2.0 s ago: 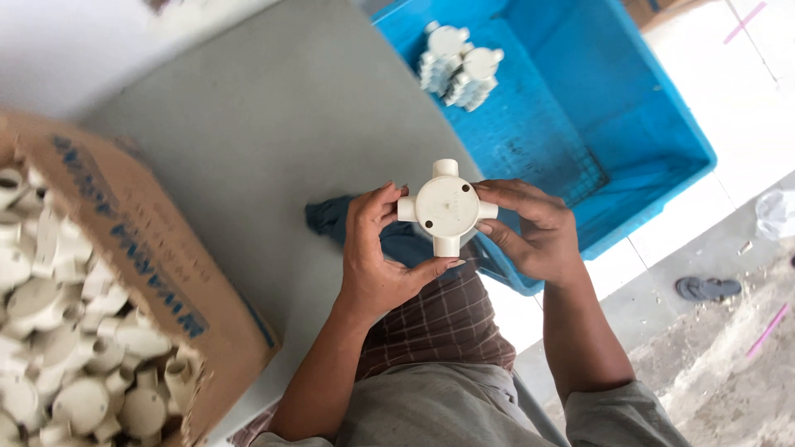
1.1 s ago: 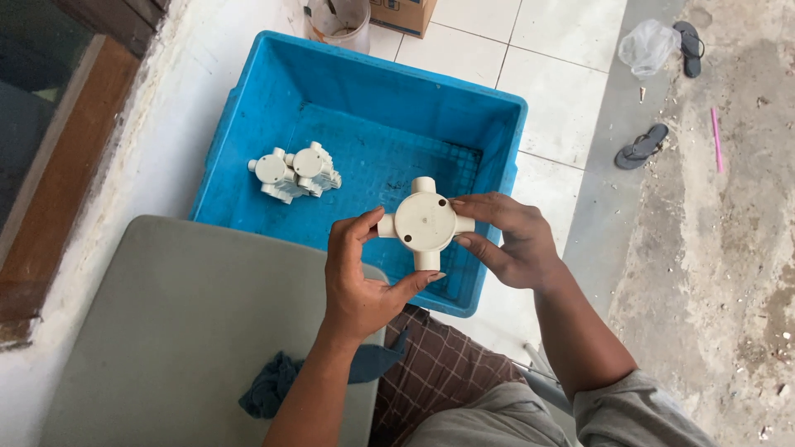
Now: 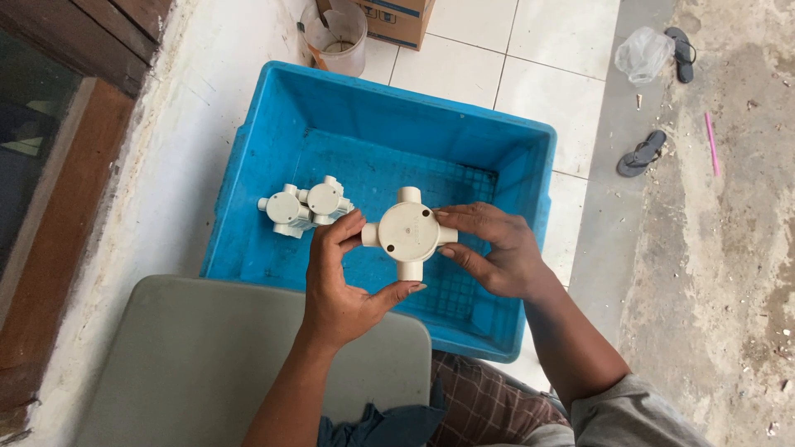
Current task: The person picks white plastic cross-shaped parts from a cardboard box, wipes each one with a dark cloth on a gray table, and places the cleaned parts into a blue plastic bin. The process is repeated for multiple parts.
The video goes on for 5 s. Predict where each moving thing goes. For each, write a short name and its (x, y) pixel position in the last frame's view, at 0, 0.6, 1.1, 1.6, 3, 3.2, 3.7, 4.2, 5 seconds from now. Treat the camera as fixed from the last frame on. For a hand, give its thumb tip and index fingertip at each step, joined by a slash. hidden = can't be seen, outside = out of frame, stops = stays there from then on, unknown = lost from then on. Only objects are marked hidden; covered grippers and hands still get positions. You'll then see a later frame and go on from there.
white cross-shaped plastic part with two dark holes: (409, 231) (348, 216) (312, 196) (304, 219) (357, 229) (356, 230) (356, 231) (355, 231) (315, 234)
left hand: (416, 286)/(355, 215) (354, 265)/(289, 205) (307, 246)/(268, 190) (296, 256)/(283, 210) (343, 275)/(359, 251) (344, 276)/(357, 252) (346, 275)/(358, 252) (363, 274)/(368, 252) (315, 275)/(316, 257)
right hand: (444, 245)/(438, 219) (377, 235)/(369, 204) (339, 204)/(330, 178) (326, 235)/(323, 212) (371, 237)/(370, 224) (370, 237)/(369, 224) (373, 238)/(371, 224) (371, 231)/(365, 220) (335, 240)/(327, 225)

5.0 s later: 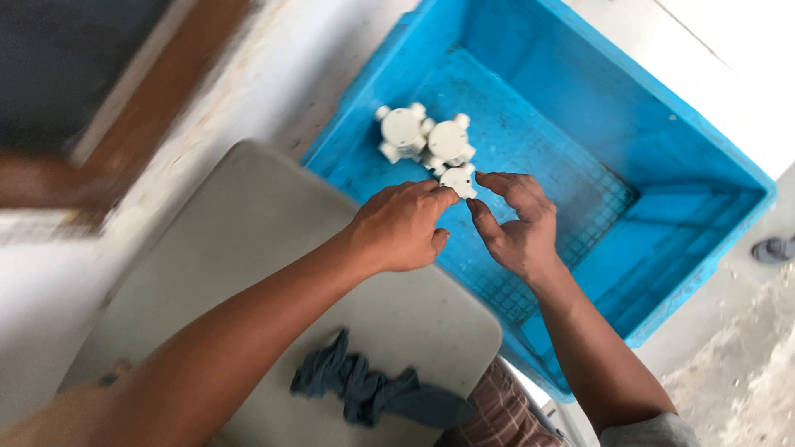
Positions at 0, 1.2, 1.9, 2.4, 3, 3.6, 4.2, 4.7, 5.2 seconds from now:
dark blue cloth: (370, 386) (370, 386) (370, 386) (370, 386) (370, 386) (370, 386) (370, 386) (354, 381) (368, 379)
left hand: (442, 230)/(447, 208) outside outside outside outside outside outside outside outside
right hand: (474, 200)/(478, 180) outside outside outside outside outside outside (366, 425)/(308, 436) (330, 412)/(298, 390)

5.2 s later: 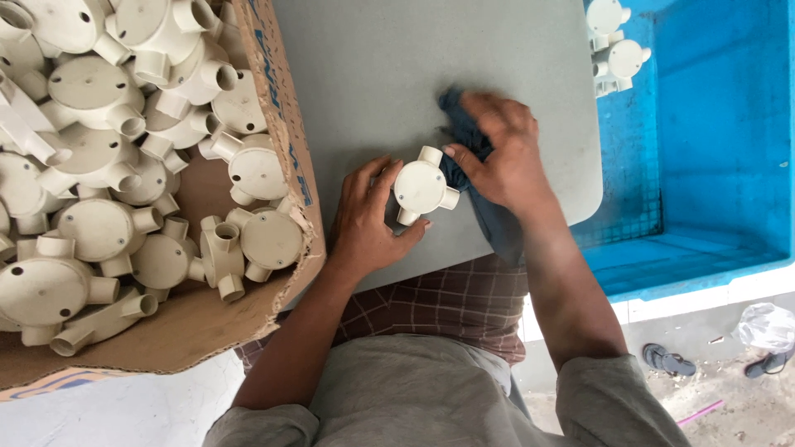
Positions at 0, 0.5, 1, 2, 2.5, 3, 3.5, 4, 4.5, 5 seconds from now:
dark blue cloth: (478, 161) (467, 203) (467, 199) (469, 196) (480, 205) (476, 203) (483, 202) (480, 189) (490, 189) (487, 187)
right hand: (449, 151)/(463, 97) (417, 214)/(407, 190) (416, 216)/(413, 199) (431, 179)/(429, 165) (437, 203)/(437, 187) (438, 186)/(434, 173) (423, 212)/(417, 195) (436, 169)/(429, 157) (431, 211)/(419, 206) (437, 196)/(433, 181)

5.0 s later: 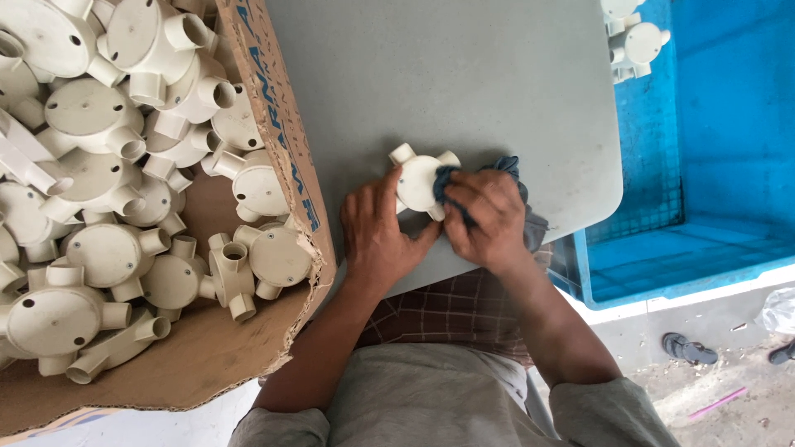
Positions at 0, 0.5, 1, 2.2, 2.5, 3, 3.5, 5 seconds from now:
left hand: (442, 223)/(398, 164) (434, 214)/(402, 164) (426, 206)/(400, 164) (431, 215)/(401, 166) (442, 217)/(401, 163) (440, 218)/(408, 163) (438, 218)/(408, 165) (419, 212)/(422, 174)
right hand: (448, 206)/(442, 190) (454, 194)/(446, 181) (444, 222)/(434, 221) (466, 203)/(463, 195) (451, 204)/(447, 197) stops

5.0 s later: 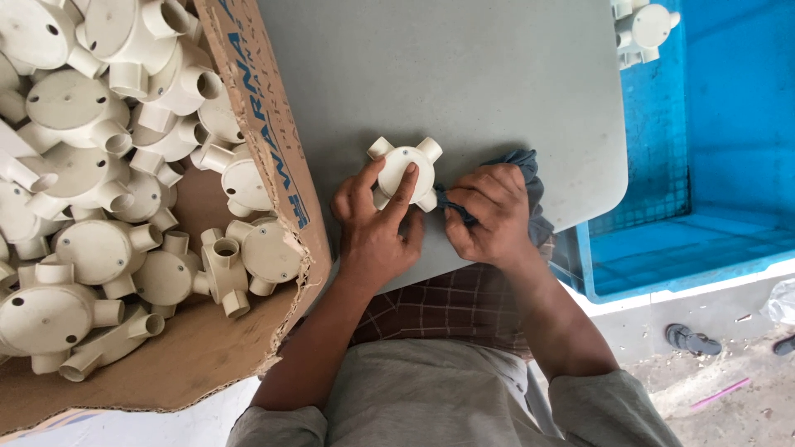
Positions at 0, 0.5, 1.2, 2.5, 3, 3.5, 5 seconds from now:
left hand: (417, 207)/(419, 168) (435, 210)/(424, 169) (432, 212)/(423, 168) (436, 215)/(428, 173) (423, 208)/(427, 175) (418, 204)/(427, 177) (429, 209)/(429, 179)
right hand: (448, 204)/(443, 197) (444, 203)/(439, 194) (440, 210)/(434, 203) (447, 198)/(439, 197) (453, 193)/(450, 192) (473, 185)/(469, 192) (444, 198)/(438, 194)

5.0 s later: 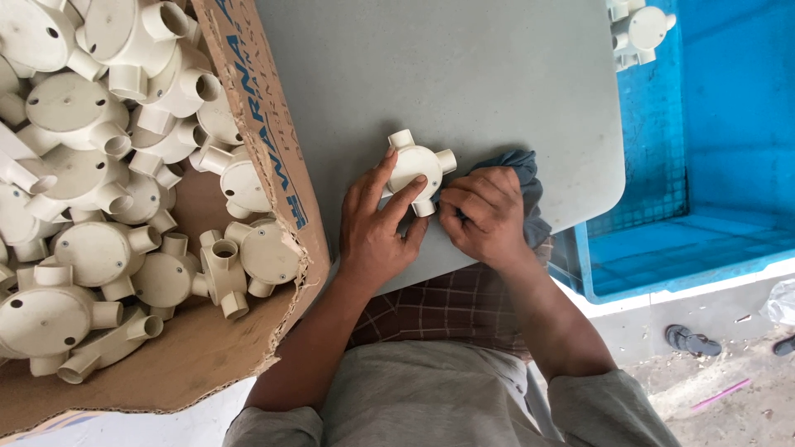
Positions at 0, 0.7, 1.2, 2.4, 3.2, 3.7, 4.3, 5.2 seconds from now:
left hand: (427, 210)/(426, 179) (440, 218)/(425, 184) (421, 210)/(426, 183) (431, 209)/(422, 189) (436, 214)/(422, 196) (435, 211)/(429, 180) (434, 215)/(422, 188) (434, 209)/(422, 186)
right hand: (442, 198)/(436, 194) (452, 188)/(446, 190) (448, 187)/(441, 176) (444, 203)/(432, 200) (455, 184)/(451, 186) (454, 187)/(451, 190) (453, 198)/(446, 192) (459, 206)/(444, 208)

